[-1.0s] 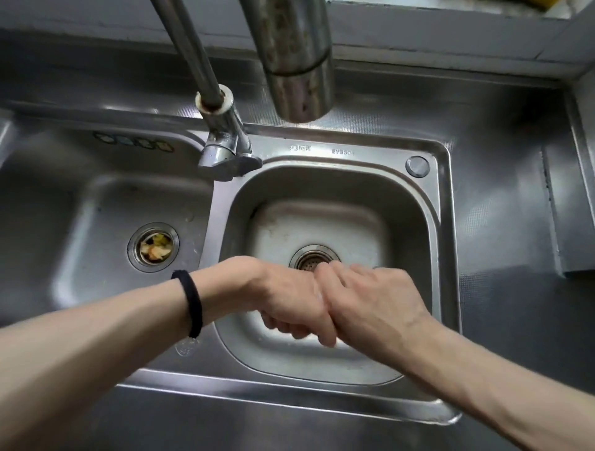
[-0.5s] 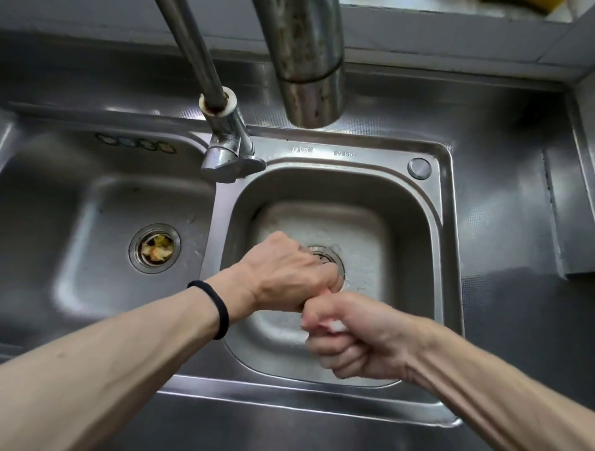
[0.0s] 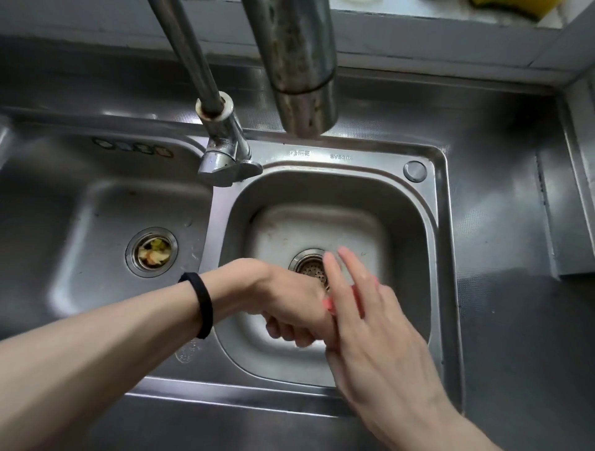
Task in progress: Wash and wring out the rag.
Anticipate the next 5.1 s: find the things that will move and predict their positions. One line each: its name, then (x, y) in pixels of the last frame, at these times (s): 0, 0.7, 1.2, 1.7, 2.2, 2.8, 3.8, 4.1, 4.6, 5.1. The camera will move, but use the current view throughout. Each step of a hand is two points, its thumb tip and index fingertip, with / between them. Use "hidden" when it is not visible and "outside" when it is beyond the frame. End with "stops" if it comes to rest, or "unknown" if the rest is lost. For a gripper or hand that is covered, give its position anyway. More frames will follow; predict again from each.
pink and white rag: (342, 302) (326, 329) (338, 281) (323, 324) (322, 291) (320, 260) (393, 296) (397, 369) (393, 356) hidden
left hand: (329, 338)/(321, 328) (329, 284)/(324, 287) (320, 273)/(305, 275) (309, 375)/(296, 356) (331, 282)/(330, 281) (307, 269)/(294, 261) (366, 313)/(365, 199) (359, 302)/(337, 299) (398, 360)/(397, 360) unknown
right hand: (338, 355)/(334, 269) (285, 327)/(330, 330) (332, 314)/(344, 285) (328, 320)/(342, 311) (293, 330)/(337, 333) (320, 301)/(324, 299) (425, 292)/(394, 301) (433, 334)/(429, 357) (457, 295)/(422, 362) unknown

